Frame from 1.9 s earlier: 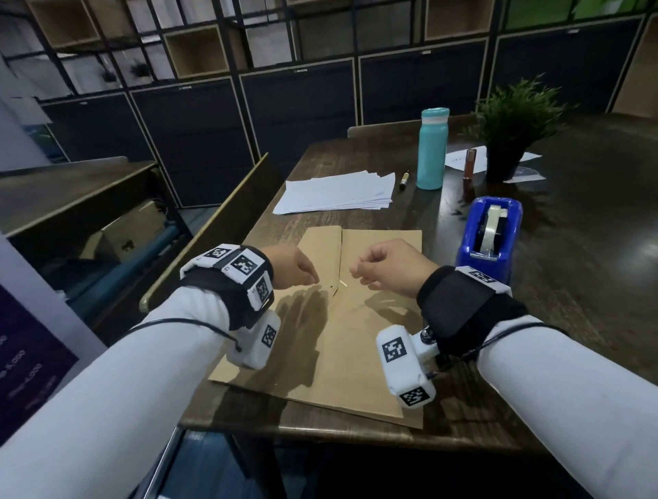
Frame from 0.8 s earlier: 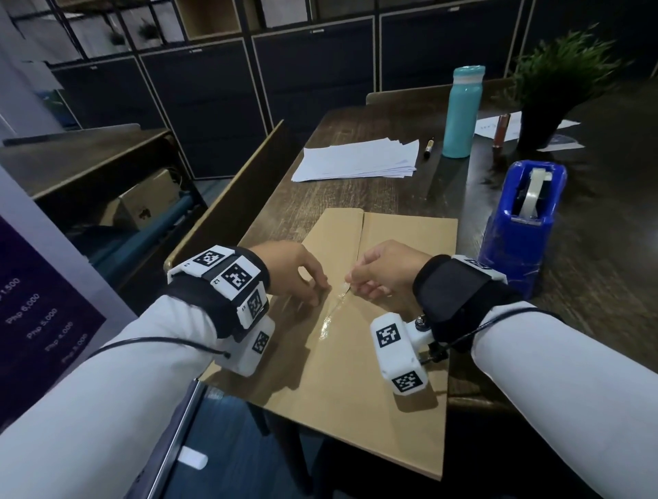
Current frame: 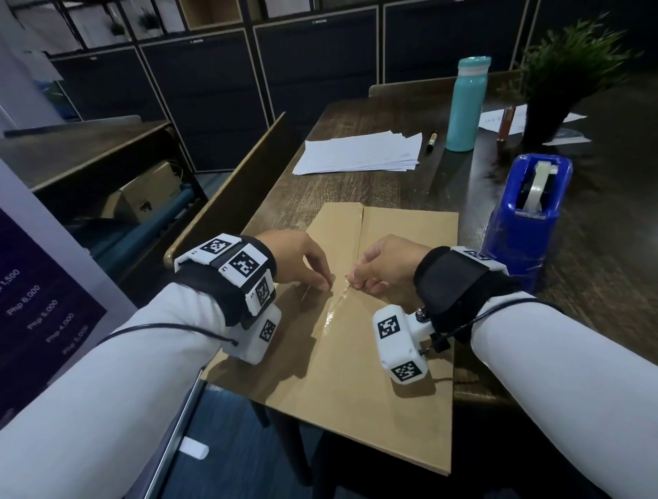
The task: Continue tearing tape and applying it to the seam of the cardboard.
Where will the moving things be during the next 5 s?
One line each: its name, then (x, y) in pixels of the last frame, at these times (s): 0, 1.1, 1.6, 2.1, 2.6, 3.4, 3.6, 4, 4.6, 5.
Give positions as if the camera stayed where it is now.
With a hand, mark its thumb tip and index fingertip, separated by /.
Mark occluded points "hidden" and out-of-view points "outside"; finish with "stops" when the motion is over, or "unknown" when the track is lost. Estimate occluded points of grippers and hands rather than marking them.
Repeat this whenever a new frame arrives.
clear tape strip: (339, 296) (347, 290) (346, 286) (349, 283) (344, 288) (344, 288) (344, 288) (345, 288) (343, 289) (342, 283)
left hand: (330, 287)/(330, 282) (345, 298)/(328, 278) (345, 297)/(330, 277) (341, 299)/(329, 279) (335, 300)/(330, 278) (336, 299)/(336, 273) (338, 298)/(335, 278) (337, 296)/(334, 277) (338, 299)/(334, 279) (330, 300)/(333, 271)
right hand: (351, 280)/(352, 285) (350, 280)/(355, 286) (345, 283)/(354, 281) (354, 274)/(365, 272) unknown

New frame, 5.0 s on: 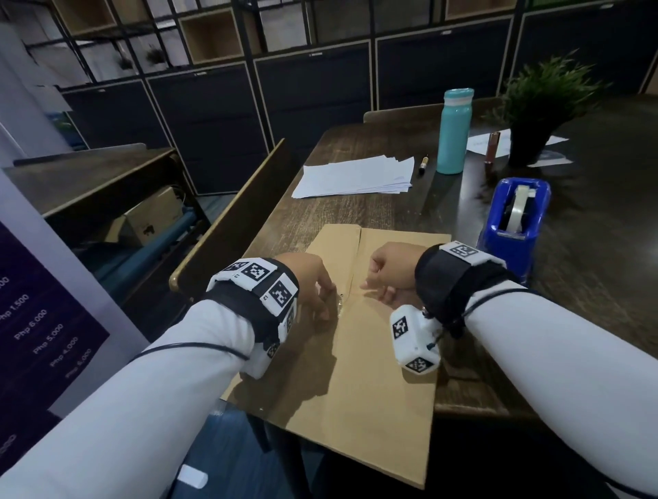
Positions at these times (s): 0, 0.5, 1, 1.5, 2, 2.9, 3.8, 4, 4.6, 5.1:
brown cardboard envelope: (341, 331) (337, 311) stops
clear tape strip: hidden hidden hidden hidden hidden (516, 237) (511, 244) (506, 245) (406, 228) (360, 233)
left hand: (329, 318)/(331, 291) (347, 233)/(353, 224) (472, 211)/(473, 226) (490, 205)/(486, 230) (513, 214)/(497, 234) (513, 245)/(514, 256) (504, 255)/(500, 265) (502, 252)/(494, 268) (410, 229)/(406, 242) (362, 236)/(363, 248)
right hand: (364, 284)/(376, 284) (414, 227)/(414, 226) (493, 189)/(502, 177) (503, 159)/(507, 188) (503, 170)/(508, 201) (499, 167)/(507, 188) (496, 170)/(513, 189) (494, 170)/(513, 187) (437, 183)/(440, 183) (359, 224)/(363, 231)

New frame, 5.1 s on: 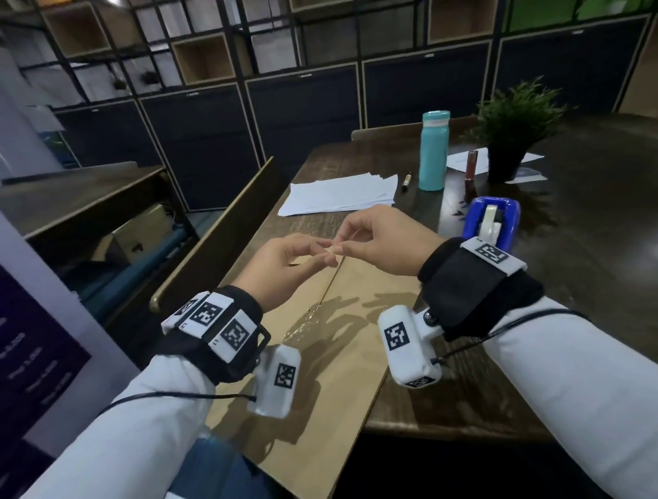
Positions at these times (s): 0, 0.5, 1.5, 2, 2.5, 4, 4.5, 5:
brown cardboard envelope: (303, 340) (303, 342) (291, 356) stops
clear tape strip: (334, 253) (323, 284) (308, 314) (307, 317) (309, 319) stops
left hand: (335, 257)/(338, 268) (296, 301)/(304, 296) (291, 324)/(300, 310) (290, 325)/(299, 308) (298, 314)/(298, 311) (311, 331)/(294, 302) (306, 334)/(297, 302) (306, 334)/(296, 303)
right hand: (332, 245)/(337, 251) (340, 252)/(346, 261) (306, 297)/(319, 301) (306, 302)/(319, 302) (306, 302)/(320, 306) (313, 312)/(325, 291) (302, 325)/(326, 302) (296, 316)/(327, 293)

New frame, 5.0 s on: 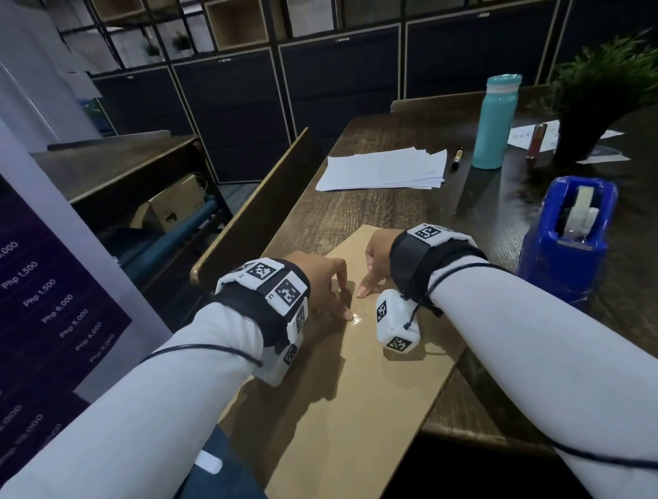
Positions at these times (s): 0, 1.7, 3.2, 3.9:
brown cardboard envelope: (335, 345) (339, 348) (357, 332) (357, 332)
left hand: (353, 319)/(341, 285) (348, 321)/(344, 279) (551, 206)/(551, 223) (579, 217)/(567, 243)
right hand: (343, 300)/(373, 276) (353, 298)/(383, 277) (554, 189)/(579, 193) (551, 177)/(595, 229)

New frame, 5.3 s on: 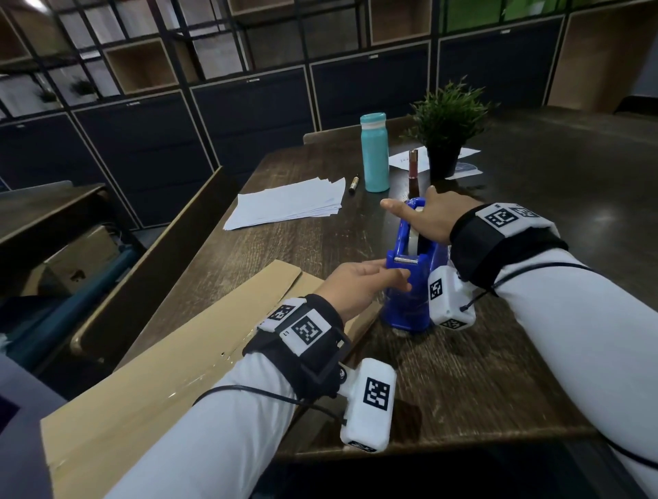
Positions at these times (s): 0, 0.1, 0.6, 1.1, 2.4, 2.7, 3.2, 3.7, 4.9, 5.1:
brown cardboard envelope: (206, 378) (206, 378) (206, 378) (206, 378) (195, 409) (198, 405) stops
clear tape strip: (407, 271) (406, 271) (363, 274) (285, 263) (245, 332) (245, 333) (245, 333) (244, 334) (251, 334) (250, 333)
left hand: (405, 274)/(410, 287) (403, 276)/(407, 288) (362, 270)/(361, 287) (283, 265)/(289, 274) (214, 339)/(227, 335) (220, 340)/(236, 329) (224, 338)/(235, 331) (228, 337)/(234, 333) (246, 344)/(232, 326) (246, 343)/(231, 325)
right hand: (383, 202)/(433, 198) (383, 202)/(432, 195) (381, 198)/(416, 181) (280, 250)/(286, 253) (247, 304)/(254, 311) (248, 310)/(257, 314) (248, 314)/(262, 313) (248, 314)/(253, 316) (248, 317)/(262, 313) (249, 320)/(265, 311)

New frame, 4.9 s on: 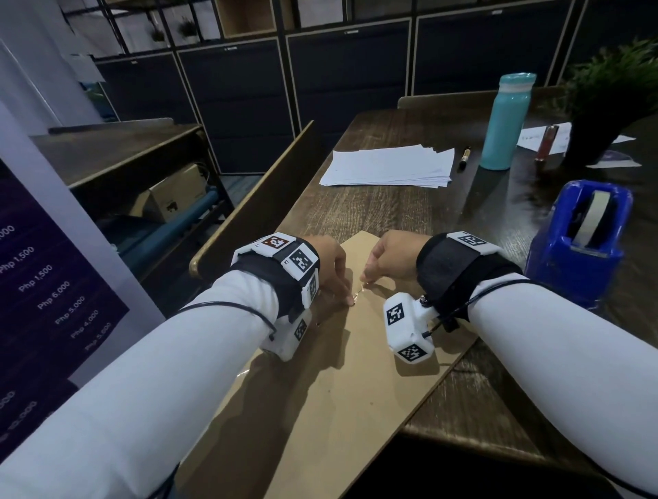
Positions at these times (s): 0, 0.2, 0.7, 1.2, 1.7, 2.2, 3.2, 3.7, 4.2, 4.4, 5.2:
brown cardboard envelope: (313, 351) (313, 349) (311, 349) (309, 351) (307, 347) (309, 350) (313, 351) (338, 356) (334, 344) stops
left hand: (354, 303)/(339, 282) (353, 303)/(338, 281) (352, 299)/(339, 279) (340, 302)/(334, 285) (339, 308)/(336, 281) (341, 308)/(335, 282) (340, 307)/(331, 279) (364, 285)/(362, 263) (561, 207)/(536, 215) (583, 207)/(558, 233) (600, 223)/(598, 247)
right hand: (359, 277)/(369, 276) (359, 280)/(372, 275) (361, 283)/(372, 277) (358, 275)/(389, 272) (343, 299)/(383, 271) (351, 281)/(387, 265) (366, 264)/(391, 279) (458, 208)/(476, 201) (564, 168)/(585, 198) (575, 164)/(616, 205) (585, 174)/(594, 197)

